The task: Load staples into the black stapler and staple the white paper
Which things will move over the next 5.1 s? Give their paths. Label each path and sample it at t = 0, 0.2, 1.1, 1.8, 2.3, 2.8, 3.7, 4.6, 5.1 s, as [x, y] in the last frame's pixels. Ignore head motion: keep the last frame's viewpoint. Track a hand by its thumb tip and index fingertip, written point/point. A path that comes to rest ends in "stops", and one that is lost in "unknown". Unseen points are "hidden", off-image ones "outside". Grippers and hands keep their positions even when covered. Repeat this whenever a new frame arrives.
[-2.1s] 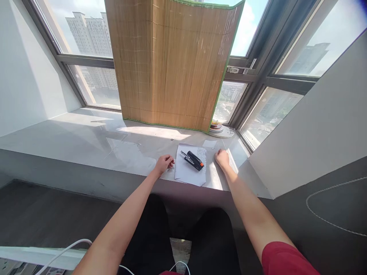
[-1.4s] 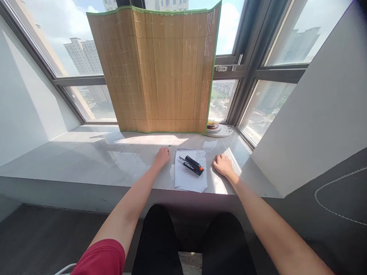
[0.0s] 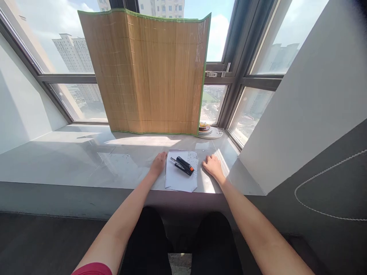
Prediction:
left hand: [165, 157]/[167, 157] [169, 160]/[171, 160] [168, 165]/[173, 164] [169, 166]/[172, 167] [169, 165]/[170, 160] [170, 165]/[172, 160] [169, 161]/[171, 160] [170, 163]/[172, 163] [170, 163]/[173, 162]
right hand: [204, 161]/[206, 161] [205, 161]/[206, 162] [183, 172]/[184, 166] [186, 173]/[185, 168] [186, 173]/[186, 168] stops

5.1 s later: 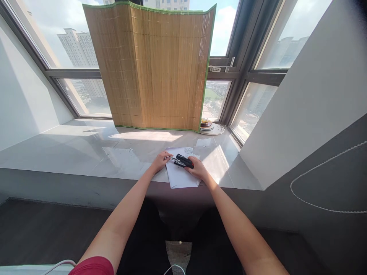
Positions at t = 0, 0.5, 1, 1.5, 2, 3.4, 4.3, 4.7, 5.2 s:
black stapler: [184, 161] [188, 159] [181, 164] [195, 158] [209, 167] [204, 167] stops
white paper sheets with handwriting: [183, 168] [183, 168] [183, 168] [178, 171] [176, 172] [179, 166] [182, 165] stops
left hand: [171, 157]/[174, 156] [172, 160]/[173, 158] [171, 164]/[174, 161] [175, 164]/[174, 162] [175, 163]/[173, 162] [186, 176]/[198, 177] [191, 178]/[202, 176] stops
right hand: [187, 167]/[188, 164] [194, 161]/[192, 155] [187, 165]/[184, 159] [198, 160]/[197, 155] [213, 167]/[212, 161] [208, 168]/[202, 160] [207, 170]/[201, 161] stops

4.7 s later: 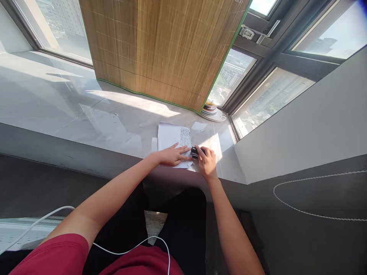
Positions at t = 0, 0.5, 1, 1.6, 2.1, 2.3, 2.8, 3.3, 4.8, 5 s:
black stapler: [197, 153] [196, 154] [196, 153] [203, 149] [202, 149] [201, 148] [195, 143] [189, 140] [188, 142] [182, 140]
white paper sheets with handwriting: [175, 146] [175, 146] [175, 146] [175, 146] [175, 146] [175, 146] [175, 146] [175, 146] [185, 148] [180, 145]
left hand: [180, 161]/[193, 161] [180, 159]/[192, 160] [180, 160]/[192, 161] [179, 158]/[192, 154] [181, 156]/[191, 150] [153, 131]/[156, 124] [126, 128]/[118, 123] stops
right hand: [200, 156]/[195, 146] [201, 156]/[194, 147] [199, 157]/[192, 149] [206, 152]/[210, 146] [205, 153]/[208, 147] [205, 153]/[207, 147] [195, 147]/[197, 145] [189, 147]/[189, 144] [192, 132]/[194, 128] [186, 128]/[190, 125]

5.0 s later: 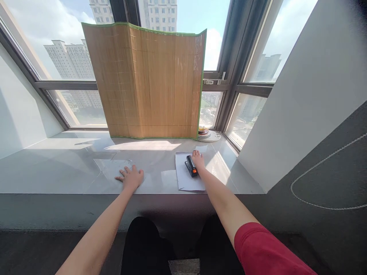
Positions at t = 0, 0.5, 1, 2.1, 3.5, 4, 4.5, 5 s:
black stapler: [191, 167] [174, 166] [158, 170] [182, 167] [181, 168] [181, 168] [170, 173] [183, 167]
white paper sheets with handwriting: [190, 172] [173, 172] [157, 177] [181, 172] [184, 173] stops
left hand: [140, 170]/[133, 167] [139, 170]/[133, 168] [136, 171]/[134, 167] [137, 170]/[133, 167] [145, 169]/[148, 167] [156, 165]/[161, 161] [156, 166]/[160, 164] [166, 164]/[167, 166]
right hand: [191, 155]/[193, 151] [174, 155]/[177, 151] [158, 158]/[163, 152] [184, 152]/[185, 149] [191, 166]/[186, 165] [185, 171]/[184, 167] [176, 178]/[169, 176] [185, 170]/[186, 167]

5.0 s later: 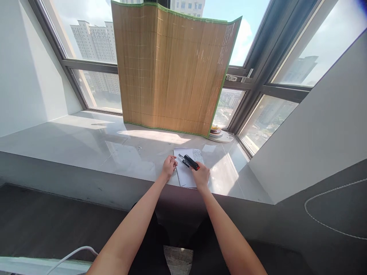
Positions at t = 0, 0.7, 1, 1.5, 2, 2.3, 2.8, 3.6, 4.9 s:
left hand: [174, 156]/[175, 158] [177, 156]/[178, 161] [175, 156]/[176, 160] [178, 157]/[178, 164] [173, 158]/[174, 163] [167, 149]/[168, 145] [167, 152]/[172, 151] [167, 160]/[174, 159] [176, 162]/[178, 161]
right hand: [191, 165]/[193, 162] [176, 163]/[173, 166] [186, 160]/[183, 162] [213, 151]/[212, 152] [210, 161]/[209, 161] [208, 162]/[208, 164] [208, 162]/[207, 164] [208, 162]/[208, 163] [192, 168]/[191, 162]

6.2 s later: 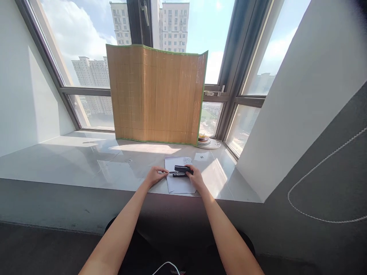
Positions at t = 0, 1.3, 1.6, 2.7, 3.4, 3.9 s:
black stapler: [182, 171] [213, 178] [203, 176] hidden [195, 174] [198, 176]
right hand: [187, 173]/[184, 167] [215, 177]/[212, 173] [205, 177]/[202, 172] unknown

